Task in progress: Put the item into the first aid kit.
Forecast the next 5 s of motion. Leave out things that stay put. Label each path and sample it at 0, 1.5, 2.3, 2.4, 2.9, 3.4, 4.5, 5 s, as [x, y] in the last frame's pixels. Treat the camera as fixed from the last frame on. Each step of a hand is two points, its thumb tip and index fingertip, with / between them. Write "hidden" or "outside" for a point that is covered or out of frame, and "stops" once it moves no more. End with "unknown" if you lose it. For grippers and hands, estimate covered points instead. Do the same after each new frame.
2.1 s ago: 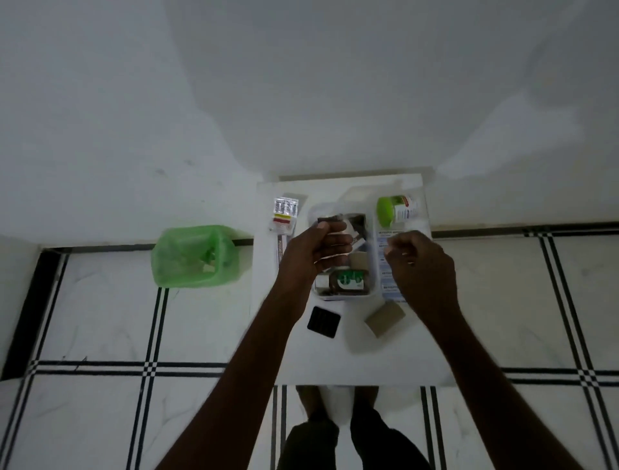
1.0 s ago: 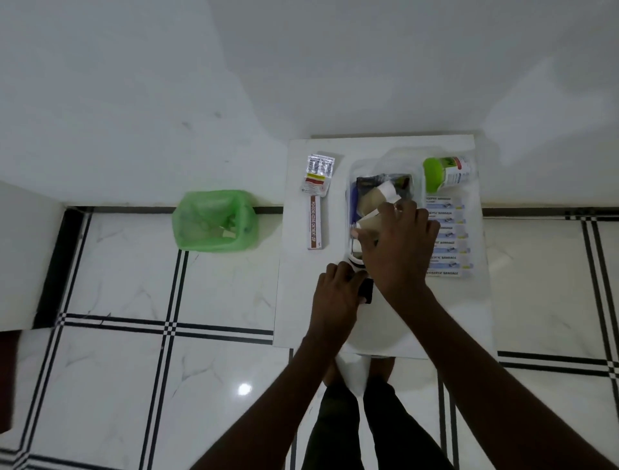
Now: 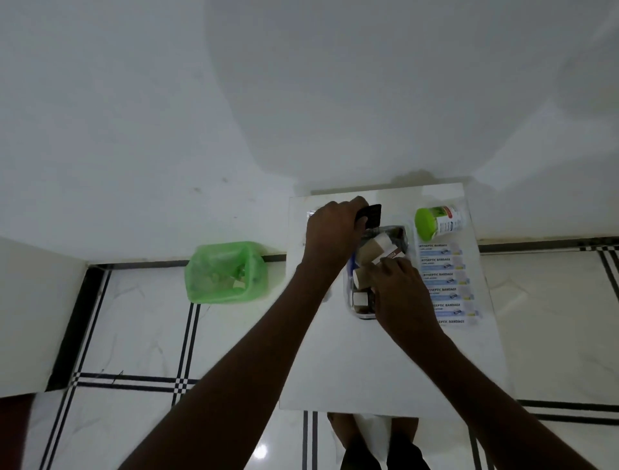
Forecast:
tan bandage roll: [365, 277] [379, 278] stops
white jar with green cap: [438, 222] [437, 222] [369, 245] [368, 246] [368, 246] [375, 239] stops
narrow red and white ointment box: [315, 266] [315, 266] [315, 266] [315, 266] [328, 245] [414, 244] hidden [400, 244]
left hand: [360, 216]/[361, 206] [392, 227]/[388, 209] [329, 274]/[315, 252] [331, 275]/[315, 251] [335, 253]/[320, 232] [378, 265]/[375, 239] [354, 245]/[351, 222] [319, 226]/[302, 209]
right hand: [372, 303]/[372, 276] [436, 233]/[433, 206] [366, 258]/[363, 223] [364, 259]/[363, 224] [373, 233]/[373, 223] [406, 229]/[419, 214] [390, 245]/[396, 222] [320, 227]/[331, 204]

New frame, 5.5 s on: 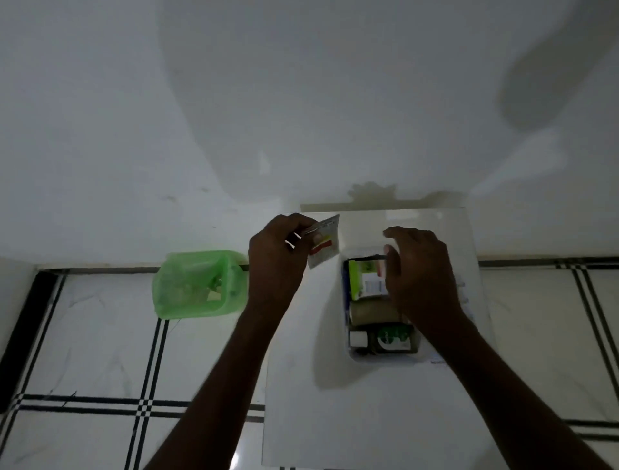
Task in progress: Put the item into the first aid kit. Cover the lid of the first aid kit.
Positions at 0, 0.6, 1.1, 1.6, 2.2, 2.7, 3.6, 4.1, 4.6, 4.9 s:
silver pill blister pack: [323, 240] [432, 330] [438, 354] [452, 398] [452, 398] [452, 398] hidden hidden hidden hidden
strip of antiseptic bandages: [462, 305] [451, 315] [494, 313] [397, 318] [390, 328] [390, 328] hidden hidden hidden hidden
dark lid with first aid label: hidden hidden hidden hidden [404, 331] [453, 296] [386, 295] [391, 294] stops
left hand: [313, 237]/[316, 232] [400, 292]/[398, 279] [388, 290]/[391, 278] [354, 292]/[340, 264] [330, 295]/[334, 285] [357, 297]/[351, 284] [356, 293]/[348, 276] [361, 309]/[351, 304] [370, 336]/[352, 324] [355, 239]/[355, 251]
right hand: [390, 248]/[387, 235] [433, 322]/[475, 303] [489, 281]/[491, 277] [407, 292]/[422, 280] [418, 312]/[421, 311] [447, 289]/[455, 266] [425, 293]/[429, 288] [423, 316]/[434, 314] [421, 336]/[430, 331] [419, 230]/[419, 249]

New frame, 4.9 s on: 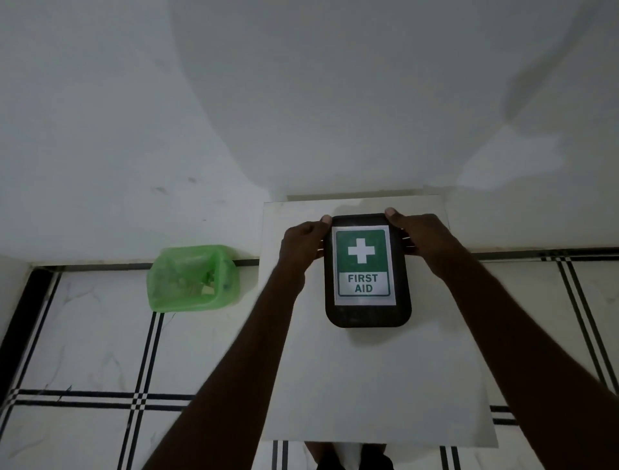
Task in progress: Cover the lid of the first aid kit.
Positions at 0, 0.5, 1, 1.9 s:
left hand: [328, 219]/[329, 231] [330, 214]/[331, 232] [336, 292]/[328, 288] [340, 276]/[336, 263]
right hand: [387, 209]/[389, 229] [379, 209]/[381, 223] [399, 286]/[404, 290] [396, 270]/[395, 266]

